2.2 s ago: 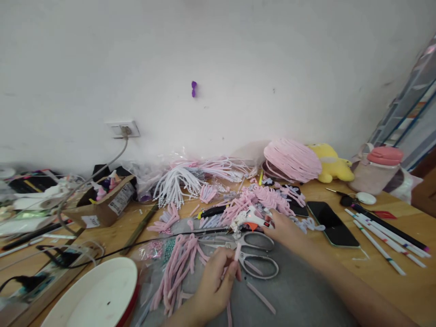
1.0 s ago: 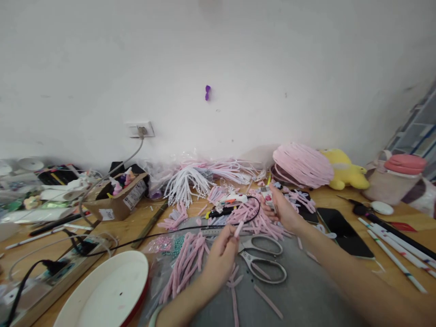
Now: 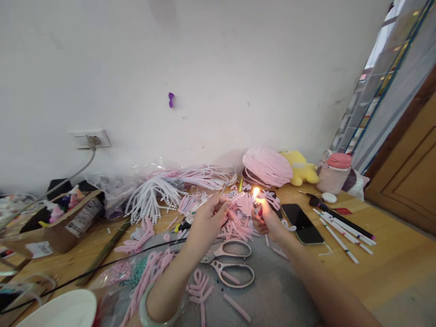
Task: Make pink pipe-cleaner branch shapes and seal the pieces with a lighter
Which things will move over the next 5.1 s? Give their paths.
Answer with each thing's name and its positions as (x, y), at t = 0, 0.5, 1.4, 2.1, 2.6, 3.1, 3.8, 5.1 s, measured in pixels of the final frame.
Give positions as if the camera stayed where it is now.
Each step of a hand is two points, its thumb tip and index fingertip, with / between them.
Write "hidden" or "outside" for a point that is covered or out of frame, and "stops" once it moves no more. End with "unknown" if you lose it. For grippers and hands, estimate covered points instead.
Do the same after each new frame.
short pink pipe-cleaner piece: (236, 198) (242, 205) (243, 205) (244, 205) (244, 205) (245, 205) (237, 198) (241, 209)
left hand: (230, 201)/(231, 212) (237, 208)/(238, 219) (238, 208)/(239, 220) (238, 208)/(238, 221) (238, 208)/(238, 223) (238, 208)/(238, 222) (230, 202)/(234, 203) (221, 202)/(224, 197)
right hand: (255, 201)/(260, 218) (254, 199)/(257, 222) (253, 201)/(257, 223) (253, 204)/(257, 223) (252, 204)/(257, 224) (254, 202)/(257, 224) (264, 194)/(253, 215) (250, 211)/(259, 211)

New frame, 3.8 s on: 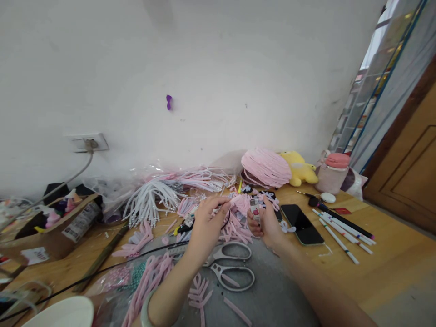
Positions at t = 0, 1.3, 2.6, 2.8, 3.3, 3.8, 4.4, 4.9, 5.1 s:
lighter: (256, 213) (264, 208) (259, 213) (260, 213) (262, 213) (265, 212) (254, 215) stops
short pink pipe-cleaner piece: (235, 200) (240, 211) (237, 218) (238, 217) (241, 220) (243, 217) (228, 201) (232, 203) (232, 203)
left hand: (228, 204)/(232, 204) (219, 204)/(222, 199) (230, 221)/(232, 223) (230, 222)/(232, 224) (232, 223)/(235, 224) (233, 218)/(235, 221) (221, 205)/(223, 207) (223, 207)/(225, 210) (225, 208)/(227, 211)
right hand: (263, 195)/(252, 217) (249, 213)/(258, 213) (241, 221)/(253, 220) (242, 220)/(254, 219) (246, 220)/(256, 219) (252, 215)/(258, 216) (252, 202)/(255, 224) (252, 204)/(257, 226) (256, 200)/(255, 224)

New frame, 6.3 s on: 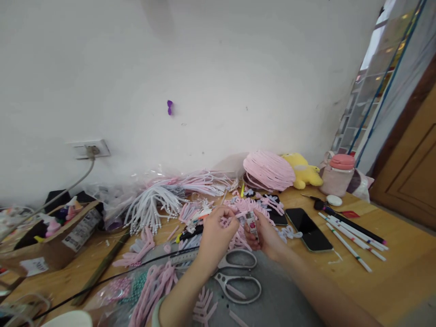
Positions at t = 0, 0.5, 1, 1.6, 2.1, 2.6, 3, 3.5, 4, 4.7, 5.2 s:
lighter: (251, 223) (260, 215) (267, 214) (272, 216) (254, 226) stops
short pink pipe-cleaner piece: (240, 215) (244, 217) (250, 222) (247, 236) (241, 215) (243, 215) (244, 215) (246, 217) (246, 217) (245, 218) (243, 215)
left hand: (233, 221)/(235, 224) (235, 223)/(238, 224) (241, 228)/(245, 229) (238, 227)/(242, 227) (232, 219)/(234, 221) (235, 219)/(237, 222) (235, 222)/(237, 222) (238, 224)/(240, 228) (237, 224)/(241, 227) (241, 222)/(239, 227) (238, 220)/(238, 221)
right hand: (252, 212)/(248, 231) (261, 202)/(254, 218) (256, 223)/(261, 218) (272, 208)/(266, 224) (252, 212)/(255, 235) (252, 212)/(255, 234) (251, 214)/(257, 233) (251, 217)/(256, 235) (253, 213)/(255, 235) stops

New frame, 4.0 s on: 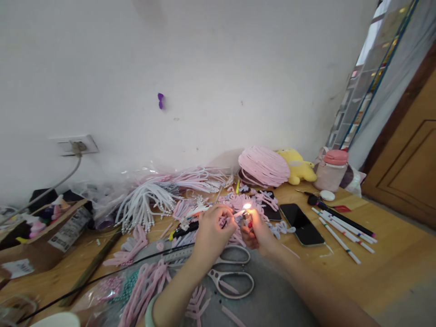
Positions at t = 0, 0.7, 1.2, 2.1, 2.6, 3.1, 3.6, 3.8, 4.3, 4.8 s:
lighter: (248, 223) (249, 222) (249, 221) (255, 215) (252, 214) (250, 218) (250, 215) (252, 217) stops
short pink pipe-cleaner piece: (239, 213) (238, 214) (236, 211) (238, 216) (238, 216) (239, 221) (238, 218) (238, 218) (241, 220) (241, 223)
left hand: (230, 220)/(233, 223) (234, 218)/(231, 223) (231, 216)/(231, 217) (239, 219)/(235, 223) (239, 218)/(236, 224) (240, 221)/(241, 223) (239, 215)/(235, 225) (241, 217)/(238, 227) (241, 220)/(241, 226) (244, 221)/(243, 228)
right hand: (246, 209)/(248, 231) (248, 206)/(249, 231) (246, 206)/(247, 229) (239, 216)/(244, 225) (240, 220)/(245, 224) (237, 226)/(241, 230) (237, 221)/(237, 225) (237, 222)/(238, 228) (239, 226)/(248, 232) (240, 227)/(241, 230)

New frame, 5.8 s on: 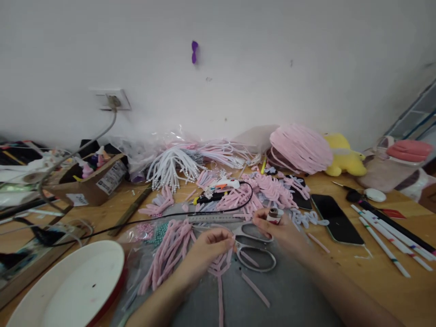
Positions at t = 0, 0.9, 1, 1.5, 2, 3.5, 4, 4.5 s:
lighter: (274, 216) (262, 234) (263, 234) (260, 233) (263, 235) (264, 236) (267, 225) (260, 234)
short pink pipe-cleaner piece: (235, 243) (237, 246) (238, 247) (237, 247) (239, 248) (240, 252) (237, 247) (238, 247)
left hand: (238, 240)/(234, 249) (241, 246)/(235, 259) (241, 248)/(234, 258) (239, 250)/(233, 254) (238, 250)/(237, 260) (241, 255)/(236, 268) (240, 247)/(231, 258) (239, 248)/(232, 257)
right hand: (253, 220)/(255, 227) (240, 248)/(239, 241) (240, 248)/(239, 240) (240, 249)/(242, 246) (242, 249)/(240, 245) (241, 252)/(243, 256) (247, 233)/(249, 238) (240, 246)/(241, 250)

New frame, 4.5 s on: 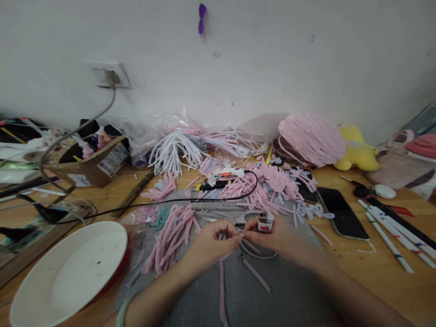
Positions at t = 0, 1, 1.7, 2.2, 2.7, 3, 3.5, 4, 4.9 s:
lighter: (265, 223) (281, 207) (292, 198) (287, 201) (287, 203) (288, 203) (290, 204) (291, 202) (318, 201)
short pink pipe-cleaner piece: (242, 234) (236, 191) (267, 173) (280, 183) (286, 190) (286, 194) (287, 193) (285, 193) (291, 197)
left hand: (244, 236)/(235, 244) (234, 192)/(230, 204) (267, 176)/(259, 174) (275, 186)/(269, 189) (281, 191)/(265, 197) (277, 195)/(265, 200) (279, 194)/(266, 201) (276, 193)/(263, 199) (299, 201)/(269, 199)
right hand: (245, 234)/(245, 237) (279, 187)/(274, 215) (289, 185)/(292, 209) (285, 186)/(290, 211) (283, 189)/(286, 214) (283, 189)/(289, 216) (284, 189)/(292, 217) (294, 183)/(289, 215) (295, 199)/(286, 198)

